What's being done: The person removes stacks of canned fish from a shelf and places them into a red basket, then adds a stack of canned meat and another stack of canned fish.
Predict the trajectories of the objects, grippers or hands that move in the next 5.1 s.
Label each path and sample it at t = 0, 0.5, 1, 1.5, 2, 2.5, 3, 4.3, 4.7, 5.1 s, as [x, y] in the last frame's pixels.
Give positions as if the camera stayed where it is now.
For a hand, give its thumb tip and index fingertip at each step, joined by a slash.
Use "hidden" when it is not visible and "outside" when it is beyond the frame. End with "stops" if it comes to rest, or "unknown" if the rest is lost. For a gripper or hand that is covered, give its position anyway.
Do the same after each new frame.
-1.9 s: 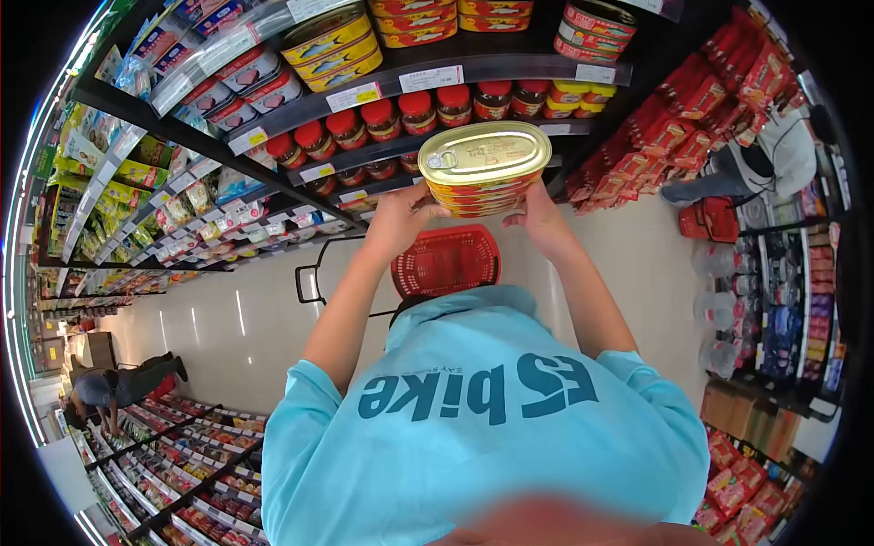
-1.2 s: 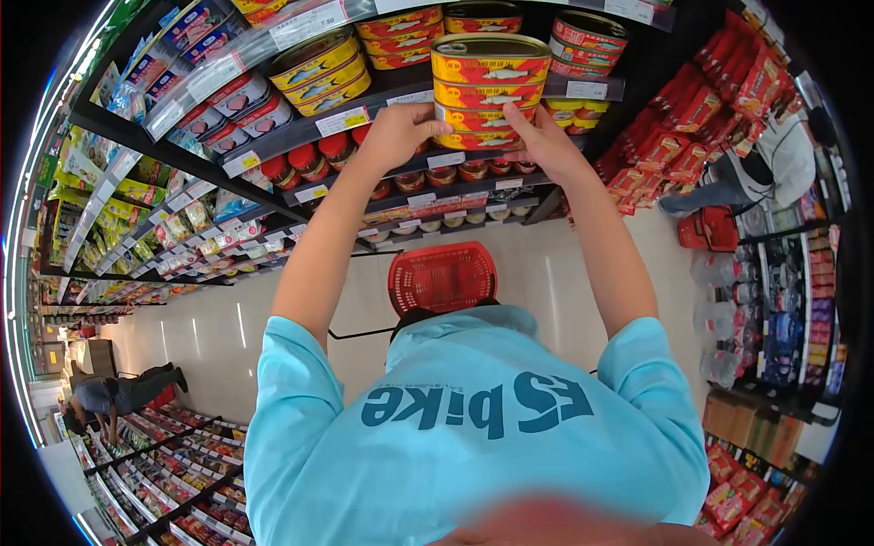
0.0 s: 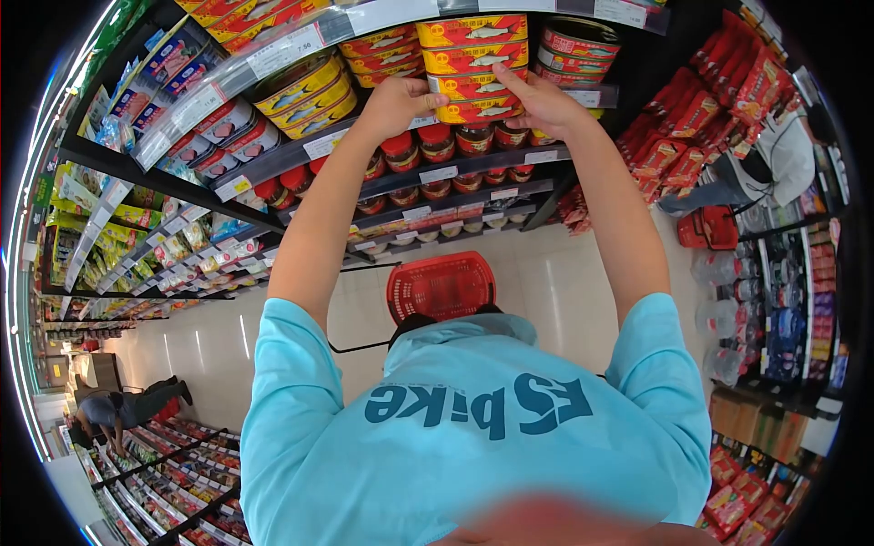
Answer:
stack of red and yellow oval fish cans: [477, 79] [477, 67] [476, 61] [474, 59] [471, 59] [476, 60] [454, 62] [388, 80] stops
stack of red and yellow oval fish cans: hidden hidden hidden hidden hidden hidden hidden [469, 43] [471, 53] [477, 71]
single red and yellow oval fish can: [472, 31] [474, 23] hidden hidden hidden hidden [454, 34] [381, 44] stops
left hand: [447, 98]/[441, 97] [447, 78]/[444, 74] [444, 66]/[441, 69] [443, 60]/[439, 65] [444, 73]/[434, 63] [451, 81]/[446, 65] [387, 67]/[373, 55] [367, 313]/[367, 309] [361, 352]/[364, 354] [376, 320]/[377, 322]
right hand: [496, 68]/[493, 77] [496, 48]/[496, 59] [489, 57]/[500, 63] [489, 57]/[510, 68] [484, 66]/[502, 52] [498, 74]/[511, 57] [470, 70]/[487, 46] [451, 52]/[473, 33] [460, 66]/[465, 22] [470, 85]/[470, 37]

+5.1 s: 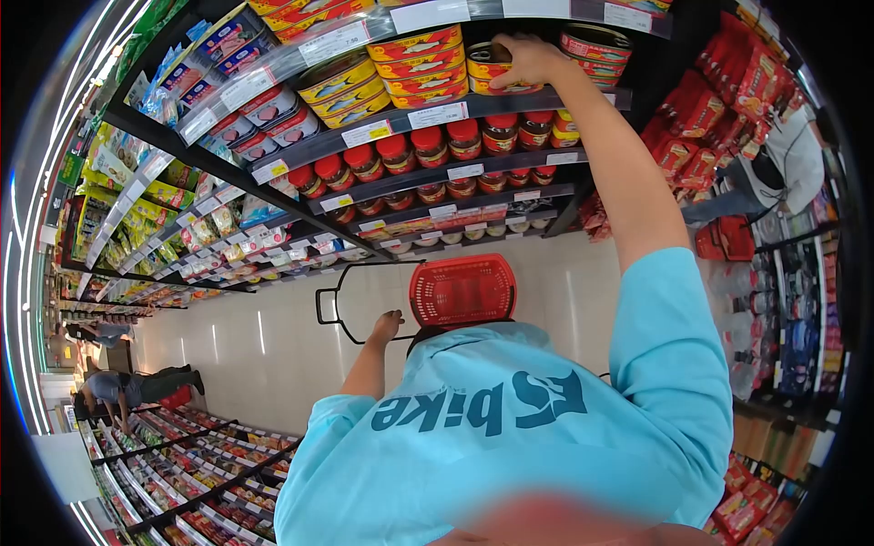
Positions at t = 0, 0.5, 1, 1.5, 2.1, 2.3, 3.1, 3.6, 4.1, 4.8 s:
stack of red and yellow oval fish cans: [503, 71] [502, 67] [499, 71] [499, 71] [499, 71] [499, 71] [500, 60] [498, 57] [498, 58] [504, 51]
single red and yellow oval fish can: [417, 45] [417, 45] [415, 46] [441, 33] [510, 38] [506, 40] [505, 35] [503, 33] [503, 36] [513, 28]
left hand: [398, 311]/[399, 314] [397, 333]/[395, 333] [397, 329]/[399, 331] [396, 336]/[398, 336] [399, 340]/[402, 337] [404, 340]/[406, 338] [397, 341]/[400, 343] [391, 351]/[394, 353] [397, 350]/[398, 353] [399, 350]/[400, 353]
right hand: [496, 85]/[496, 42] [481, 66]/[492, 22] [433, 44]/[440, 31] [472, 26]/[471, 8] [532, 42]/[534, 22] [529, 48]/[526, 23] [548, 20]/[538, 39] [544, 18]/[526, 28] [544, 21]/[527, 32] [559, 21]/[535, 21]

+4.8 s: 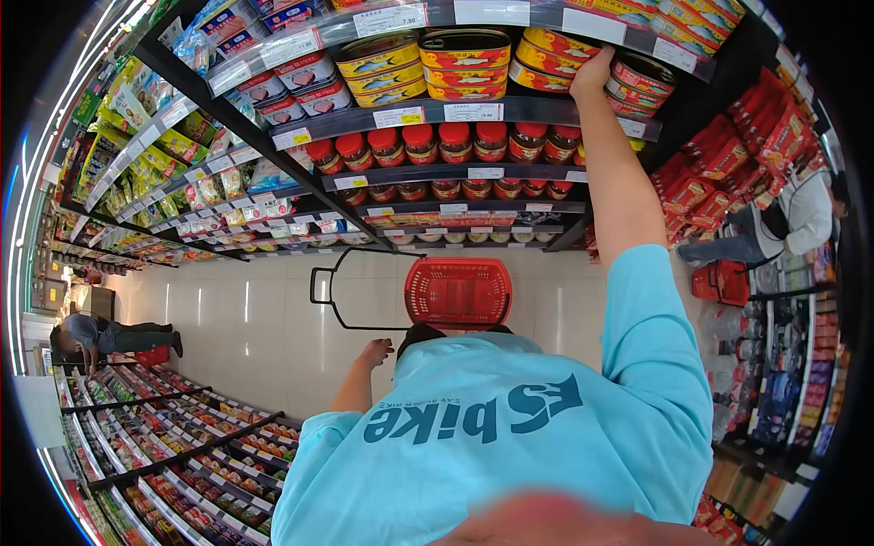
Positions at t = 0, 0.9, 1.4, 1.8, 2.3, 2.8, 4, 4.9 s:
stack of red and yellow oval fish cans: [553, 63] [561, 70] [566, 80] [576, 124] [516, 180] [472, 208] [448, 295] [448, 295]
single red and yellow oval fish can: [561, 42] [570, 45] [572, 52] [581, 97] [520, 153] [476, 187] [447, 285] [446, 285]
left hand: [390, 341]/[390, 343] [410, 261]/[416, 263] [535, 58]/[521, 46] [550, 70]/[544, 89] [479, 137]/[494, 151] [437, 173]/[454, 187] [432, 280]/[434, 291] [433, 280]/[427, 290]
right hand: [608, 45]/[583, 40] [616, 51]/[589, 47] [615, 59]/[590, 60] [626, 106]/[597, 102] [563, 145]/[539, 159] [510, 174]/[497, 190] [458, 277]/[454, 287] [458, 280]/[466, 290]

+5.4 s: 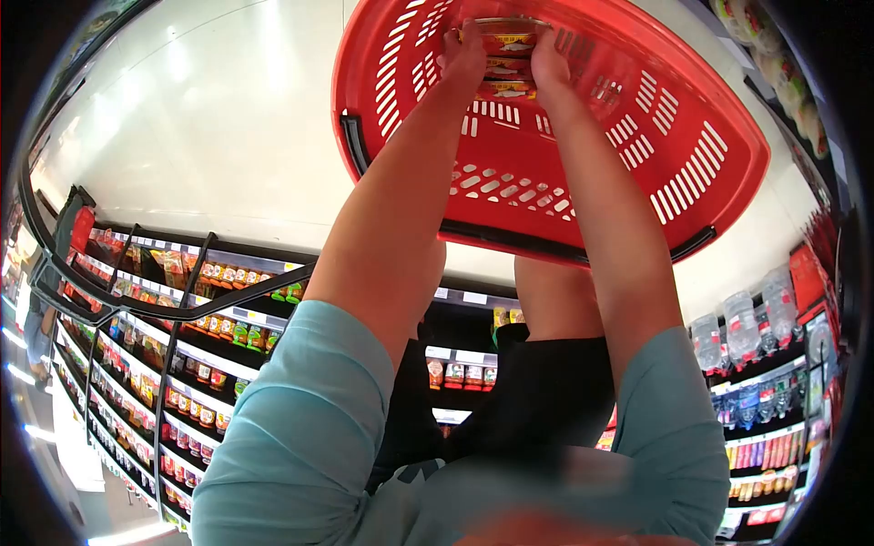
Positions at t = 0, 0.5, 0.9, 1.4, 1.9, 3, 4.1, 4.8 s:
stack of red and yellow oval fish cans: [507, 60] [510, 64] [555, 92] hidden hidden hidden hidden hidden
single red and yellow oval fish can: [507, 37] [508, 38] [562, 63] hidden hidden hidden hidden hidden
left hand: [481, 26]/[460, 19] [473, 23]/[453, 31] [503, 45]/[476, 34] unknown
right hand: [544, 30]/[545, 50] [547, 41]/[533, 48] [609, 66]/[578, 56] unknown

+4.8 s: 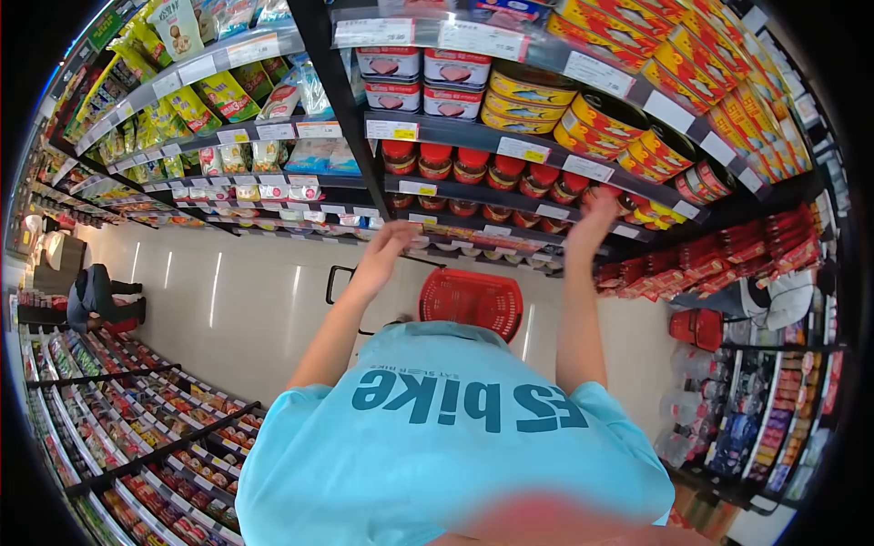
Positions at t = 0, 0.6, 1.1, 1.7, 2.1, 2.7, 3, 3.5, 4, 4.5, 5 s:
rectangular luncheon meat can with gold lid: [456, 68] [456, 68] [456, 68] [449, 65] [449, 67] [451, 70] [450, 70] [451, 73] [440, 74] [453, 89] [450, 88]
rectangular luncheon meat can with gold lid: [452, 102] [452, 102] [452, 102] [445, 99] [442, 100] [443, 103] [443, 104] [442, 106] [432, 107] [448, 110] [445, 113]
left hand: [403, 235]/[410, 222] [399, 141]/[407, 118] [408, 129]/[409, 105] [401, 120]/[365, 89] [396, 110]/[358, 81] [351, 211]/[351, 183] [341, 242]/[346, 217] [338, 243]/[346, 220] [407, 124]/[396, 83] [426, 133]/[413, 89] [420, 123]/[405, 81]
right hand: [603, 201]/[597, 190] [458, 104]/[475, 88] [455, 90]/[475, 78] [465, 80]/[467, 68] [450, 85]/[464, 73] [450, 91]/[466, 68] [449, 91]/[464, 70] [450, 95]/[467, 71] [448, 99]/[465, 72] [450, 118]/[462, 86] [447, 116]/[464, 84]

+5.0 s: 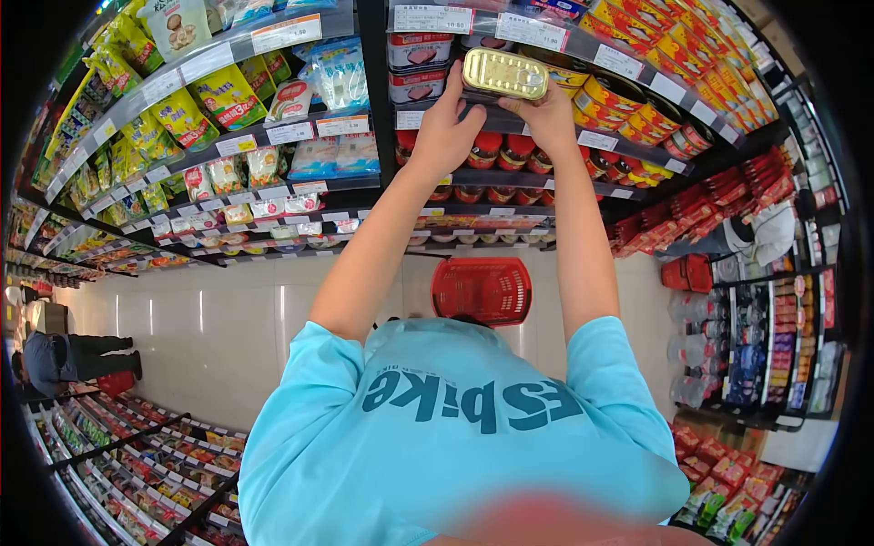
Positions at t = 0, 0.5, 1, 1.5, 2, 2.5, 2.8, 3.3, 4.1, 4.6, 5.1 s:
rectangular luncheon meat can with gold lid: [504, 75] [522, 100] [549, 139] [611, 202] [622, 241] [575, 259] [536, 263] [499, 285] [470, 290] [452, 291] [447, 285]
rectangular luncheon meat can with gold lid: [490, 98] [505, 134] [518, 182] [580, 236] [553, 249] [533, 233] [512, 245] [494, 297] [475, 305] hidden hidden
left hand: [484, 107]/[456, 68] [490, 128]/[468, 95] [534, 180]/[518, 129] [602, 235]/[588, 198] [577, 247]/[559, 215] [551, 233]/[531, 210] [517, 233]/[496, 230] [502, 277]/[477, 271] [474, 294]/[459, 288] [467, 303]/[455, 304] [467, 298]/[455, 302]
right hand: [500, 101]/[510, 72] [518, 141]/[528, 111] [545, 177]/[543, 150] [613, 213]/[611, 173] [623, 251]/[610, 221] [575, 272]/[564, 242] [540, 265]/[530, 246] [502, 281]/[497, 264] [475, 301]/[466, 289] [455, 299]/[451, 278] [451, 293]/[452, 273]

